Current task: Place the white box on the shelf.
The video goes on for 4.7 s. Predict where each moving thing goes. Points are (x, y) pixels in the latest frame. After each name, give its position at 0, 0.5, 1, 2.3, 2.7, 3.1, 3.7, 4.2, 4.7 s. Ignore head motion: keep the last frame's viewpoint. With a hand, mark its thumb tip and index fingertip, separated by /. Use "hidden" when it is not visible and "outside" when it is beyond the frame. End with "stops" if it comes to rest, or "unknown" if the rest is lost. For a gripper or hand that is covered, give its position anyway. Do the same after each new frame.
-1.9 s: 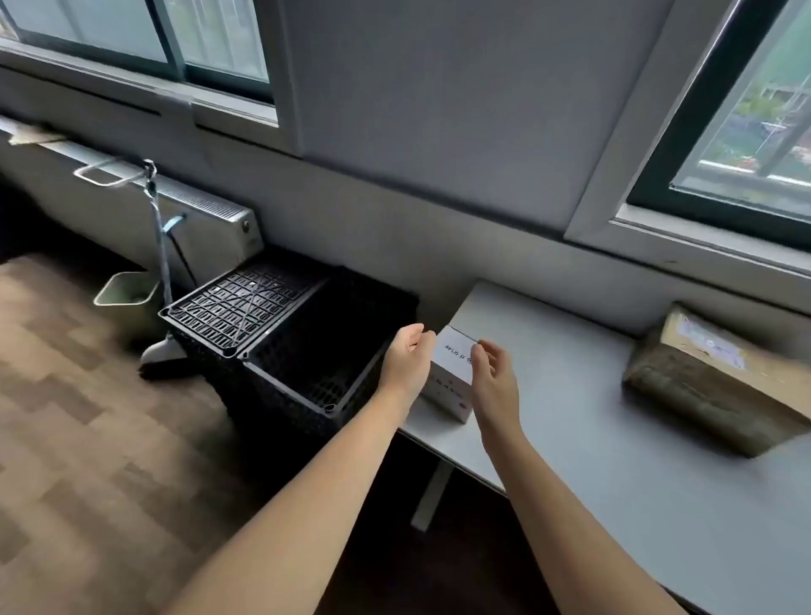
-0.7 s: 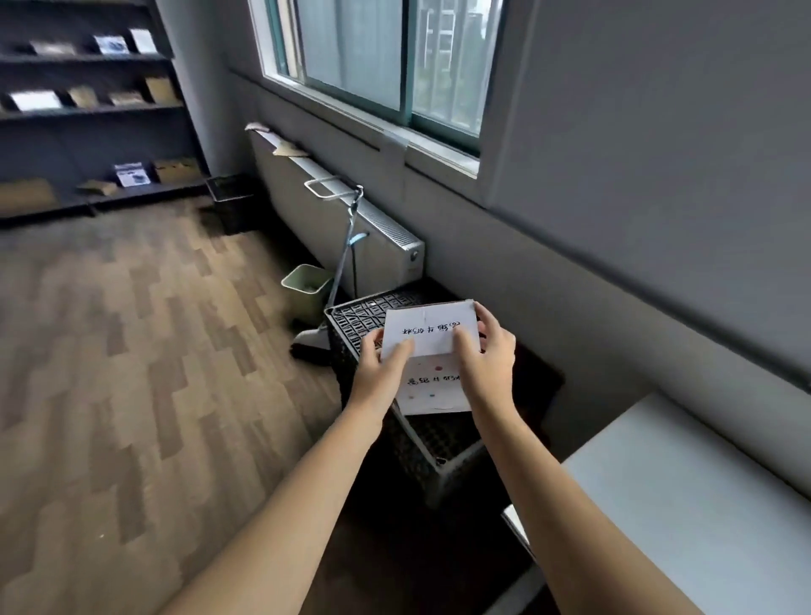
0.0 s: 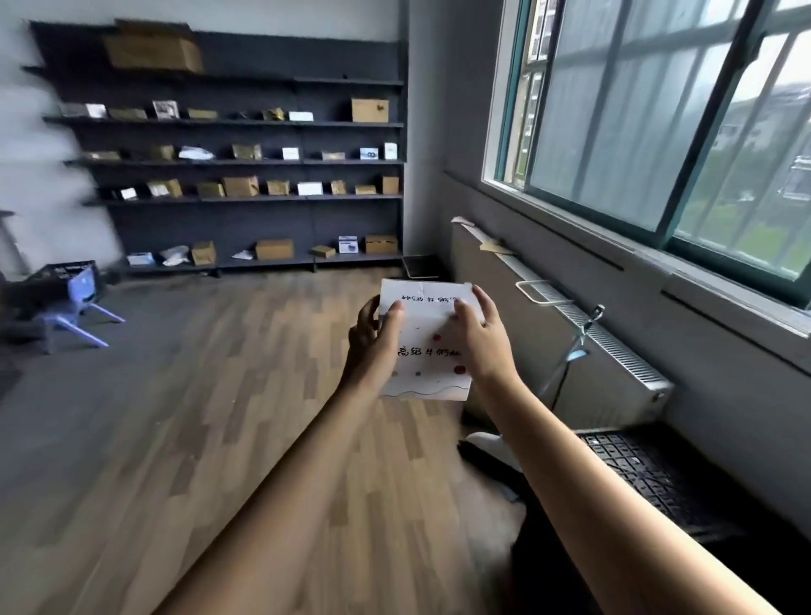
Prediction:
small white box with colored dots: (427, 340) (376, 243) (346, 192) (338, 140) (335, 134) (335, 130) (336, 118) stops
left hand: (399, 298)/(392, 291) (355, 214)/(350, 218) (332, 171)/(329, 170) (329, 129)/(326, 128) (327, 126)/(325, 125) (328, 122)/(327, 122) (329, 115)/(331, 114) stops
right hand: (462, 300)/(470, 284) (396, 212)/(396, 212) (359, 166)/(361, 166) (346, 128)/(345, 128) (340, 123)/(340, 124) (341, 121)/(339, 122) (340, 115)/(342, 111) stops

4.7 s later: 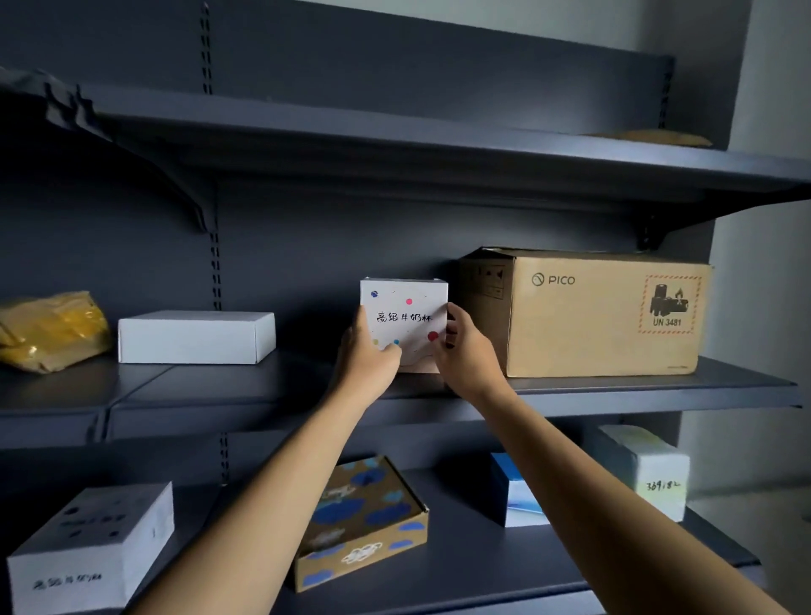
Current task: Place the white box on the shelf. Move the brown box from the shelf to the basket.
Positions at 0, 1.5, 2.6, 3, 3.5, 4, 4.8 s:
brown PICO cardboard box: (589, 314) (591, 314) (610, 322) (640, 319) (631, 326) (646, 326) (673, 328)
left hand: (387, 347)/(381, 304) (512, 324)/(496, 315) (551, 349)/(493, 307) (671, 376)/(642, 336) (561, 323)/(518, 295) (597, 331)/(550, 317) (743, 375)/(710, 332)
right hand: (435, 337)/(444, 308) (641, 306)/(678, 284) (657, 314)/(714, 288) (650, 313)/(690, 264) (703, 308)/(721, 283) (762, 307)/(742, 299) (768, 318)/(764, 290)

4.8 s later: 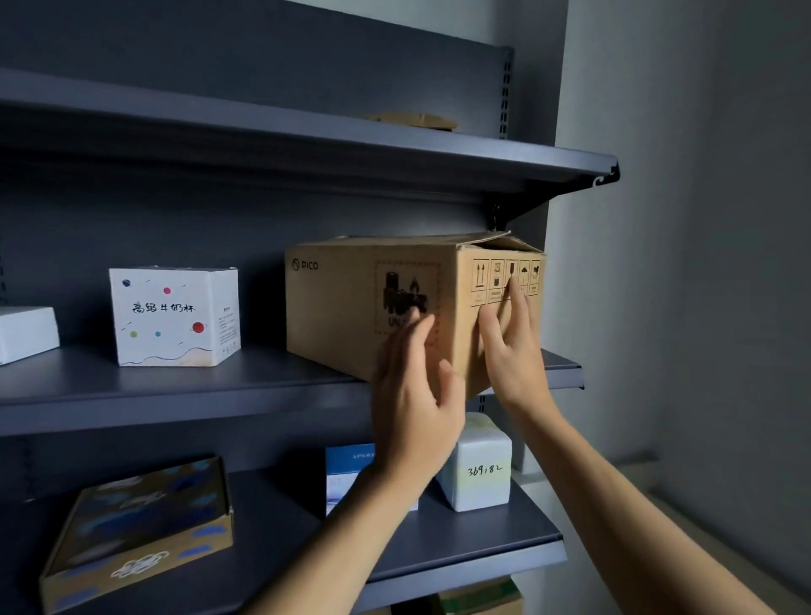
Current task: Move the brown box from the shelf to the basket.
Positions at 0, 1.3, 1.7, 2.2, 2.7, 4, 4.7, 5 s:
brown PICO cardboard box: (416, 313) (410, 310) (397, 313) (406, 312) (427, 313) (386, 311) (431, 346) (470, 382)
left hand: (437, 358)/(426, 316) (313, 322)/(289, 317) (399, 371)/(386, 341) (446, 382)/(458, 355) (364, 364)/(358, 334) (295, 313)/(264, 268) (264, 345)/(257, 342) (267, 348)/(277, 346)
right hand: (485, 301)/(513, 274) (492, 320)/(513, 304) (457, 305)/(483, 276) (483, 291)/(503, 266) (517, 299)/(517, 280) (496, 273)/(513, 268) (601, 342)/(586, 346) (656, 346)/(625, 358)

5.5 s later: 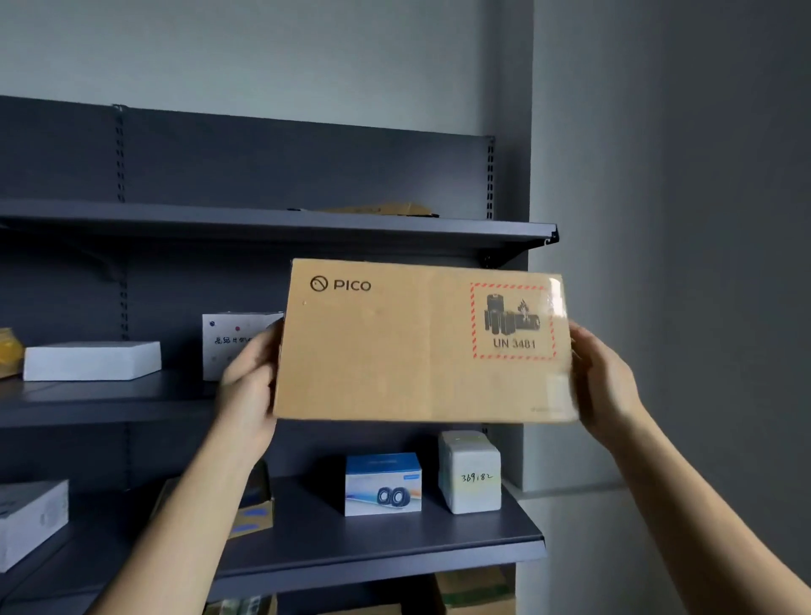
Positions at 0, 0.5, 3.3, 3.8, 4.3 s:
brown PICO cardboard box: (426, 342) (419, 392) hidden hidden outside
left hand: (284, 355)/(293, 319) (310, 356)/(307, 327) unknown
right hand: (570, 329)/(538, 322) (516, 340)/(509, 327) unknown

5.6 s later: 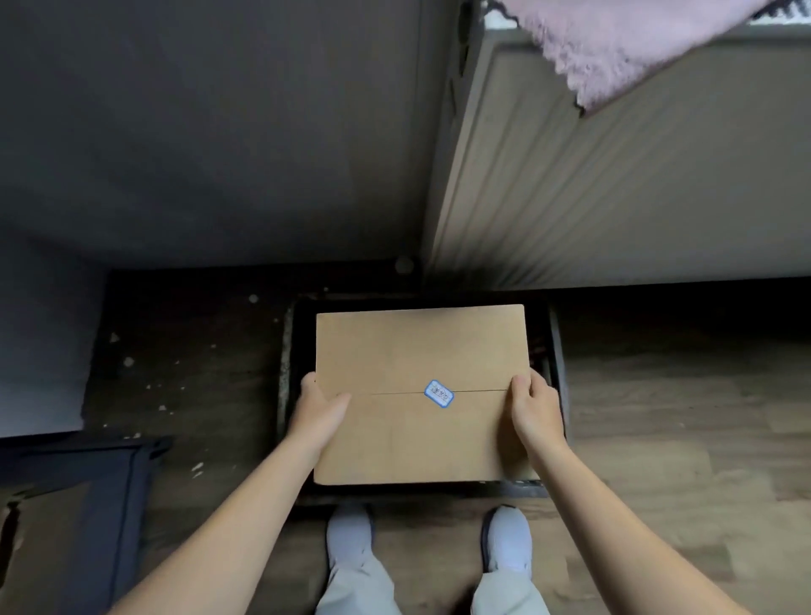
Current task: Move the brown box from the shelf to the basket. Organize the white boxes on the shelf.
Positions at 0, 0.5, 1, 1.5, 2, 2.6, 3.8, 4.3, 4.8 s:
brown PICO cardboard box: (422, 394) (401, 378) (386, 378) (386, 385) (386, 385) (386, 385) hidden hidden hidden
left hand: (344, 392)/(327, 373) (342, 375)/(316, 360) (377, 415)/(362, 368) (374, 399)/(353, 350) outside unknown
right hand: (518, 373)/(502, 378) (462, 378)/(470, 364) (438, 381)/(460, 358) (399, 366)/(420, 335) unknown

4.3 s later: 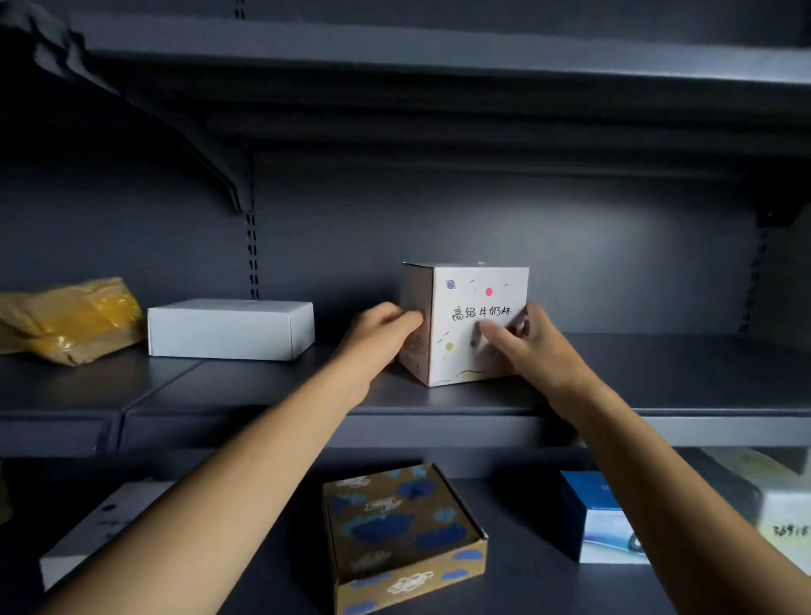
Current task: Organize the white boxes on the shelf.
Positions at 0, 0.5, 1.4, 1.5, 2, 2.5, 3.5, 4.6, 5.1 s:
small white box with colored dots: (465, 322) (467, 325) (449, 295) (465, 293) (469, 289) (475, 290) (454, 273) (460, 319) (456, 323)
left hand: (417, 312)/(418, 321) (432, 314)/(420, 319) (433, 318)/(404, 290) (426, 302)/(409, 281) (463, 350)/(408, 251) (425, 347)/(413, 258) (400, 276)/(403, 294) (413, 333)/(398, 306) (307, 306)/(304, 283)
right hand: (475, 322)/(487, 317) (452, 355)/(478, 291) (485, 312)/(496, 297) (496, 307)/(500, 300) (511, 314)/(504, 312) (496, 339)/(517, 305) (501, 310)/(501, 292) (504, 326)/(515, 314) (400, 319)/(389, 303)

